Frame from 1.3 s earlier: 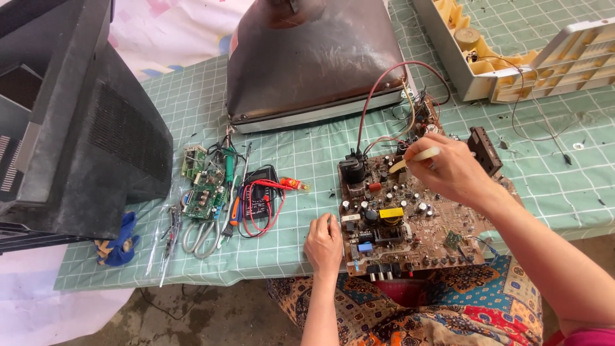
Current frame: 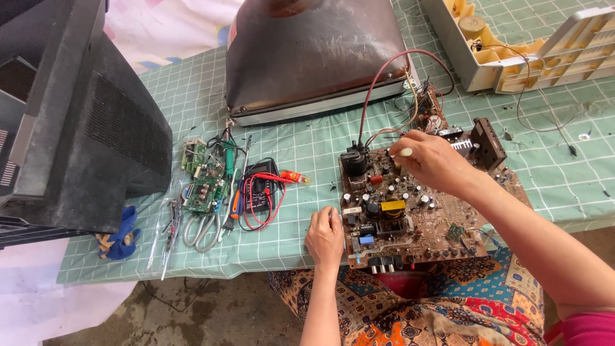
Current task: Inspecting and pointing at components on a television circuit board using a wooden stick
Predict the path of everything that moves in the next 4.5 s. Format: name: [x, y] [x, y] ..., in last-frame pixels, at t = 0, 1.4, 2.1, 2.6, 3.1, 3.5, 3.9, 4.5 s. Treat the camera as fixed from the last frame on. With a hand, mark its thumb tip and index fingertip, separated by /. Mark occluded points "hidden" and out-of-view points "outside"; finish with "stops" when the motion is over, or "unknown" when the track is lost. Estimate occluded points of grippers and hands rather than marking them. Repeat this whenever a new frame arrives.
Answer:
pale translucent stick: [402, 155] [408, 158] [413, 165] [409, 176] [410, 183] [415, 189] [465, 200] [476, 193]
right hand: [398, 156]/[396, 158] [400, 160]/[405, 156] [405, 168]/[407, 162] [403, 178]/[402, 174] [407, 188]/[405, 180] [412, 191]/[413, 185] [459, 200]/[465, 191] [473, 194]/[477, 189]

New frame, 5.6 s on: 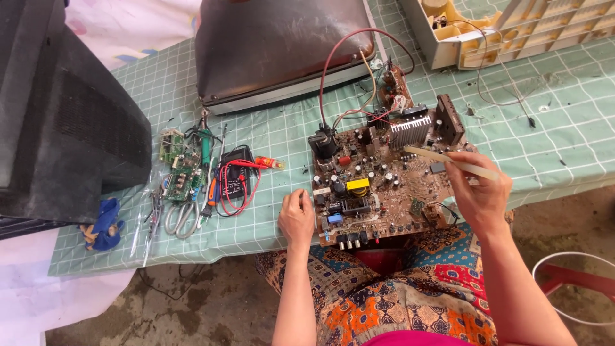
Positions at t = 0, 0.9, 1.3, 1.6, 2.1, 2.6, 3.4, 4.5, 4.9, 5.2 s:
pale translucent stick: [451, 161] [471, 158] [472, 158] [474, 158] [478, 161] [473, 162] [455, 170] [474, 166] [469, 167] [465, 167]
left hand: [304, 193]/[302, 191] [388, 159]/[392, 154] [387, 161]/[395, 147] [388, 160]/[396, 143] [384, 164]/[392, 149] [381, 167]/[392, 146] [310, 195]/[305, 183] [402, 162]/[396, 164] [401, 160]/[397, 165] [397, 166]/[397, 168]
right hand: [448, 163]/[451, 156] [470, 161]/[475, 153] [471, 161]/[476, 154] [472, 161]/[476, 154] [474, 163]/[479, 155] [469, 164]/[474, 156] [447, 171]/[449, 165] [470, 167]/[476, 163] [467, 167]/[471, 164] [459, 167]/[463, 164]

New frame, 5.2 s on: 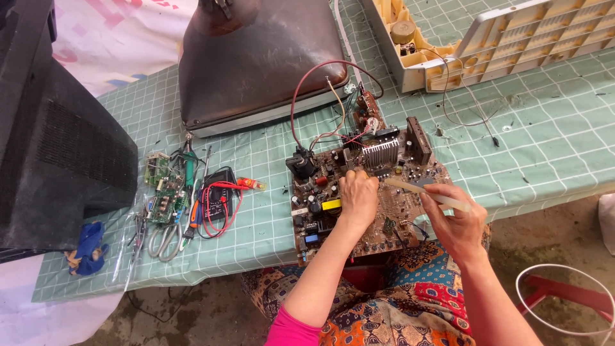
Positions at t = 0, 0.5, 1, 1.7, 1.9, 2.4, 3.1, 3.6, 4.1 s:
pale translucent stick: [429, 193] [426, 196] [424, 196] [418, 191] [413, 192] [404, 181] [410, 183] [418, 185] [445, 193]
left hand: [372, 189]/[373, 191] [372, 187]/[376, 186] [291, 212]/[285, 201] [269, 216]/[262, 208] stops
right hand: [424, 193]/[427, 190] [423, 195]/[426, 192] [420, 195]/[423, 192] [412, 189]/[416, 188] [406, 192]/[407, 192] [392, 182]/[407, 182] [411, 185]/[410, 183] [408, 185]/[431, 186] [438, 188]/[447, 190]

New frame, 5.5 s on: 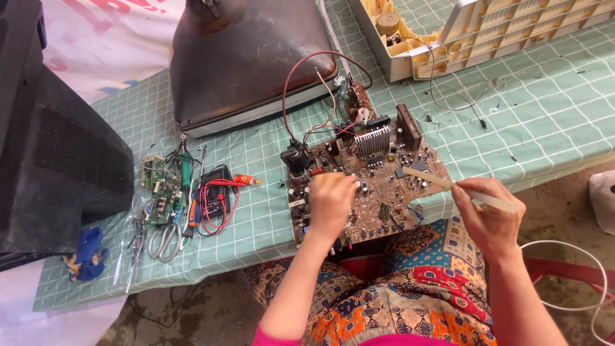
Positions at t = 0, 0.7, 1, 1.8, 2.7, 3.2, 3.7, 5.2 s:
pale translucent stick: [458, 188] [464, 190] [459, 191] [451, 191] [427, 188] [421, 178] [444, 182] [437, 181]
left hand: [356, 184]/[356, 178] [388, 175]/[382, 176] [386, 174]/[385, 176] [390, 176]/[385, 177] [273, 212]/[270, 205] stops
right hand: [454, 189]/[458, 182] [460, 190]/[465, 184] [454, 191]/[459, 186] [446, 192]/[450, 186] [416, 185]/[427, 185] [404, 171]/[433, 181] [439, 177]/[448, 178] [433, 179]/[437, 175]

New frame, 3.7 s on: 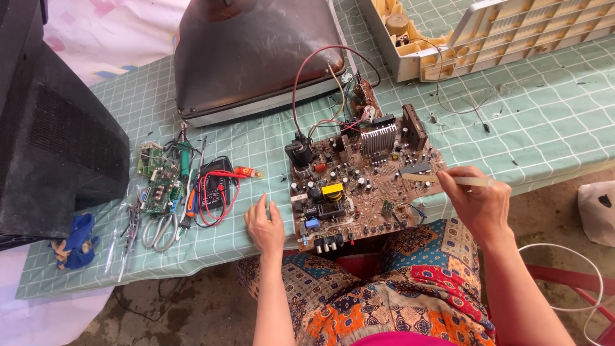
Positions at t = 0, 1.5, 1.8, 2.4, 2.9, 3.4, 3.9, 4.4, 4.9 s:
pale translucent stick: [446, 180] [438, 178] [455, 179] [420, 192] [413, 193] [411, 194] [408, 196] [423, 201] [418, 206]
right hand: [441, 175]/[449, 176] [435, 176]/[439, 173] [450, 174]/[452, 174] [413, 189]/[414, 187] [406, 192]/[406, 190] [404, 194]/[404, 192] [394, 190]/[406, 195] [411, 195]/[416, 199] [412, 212]/[408, 204]

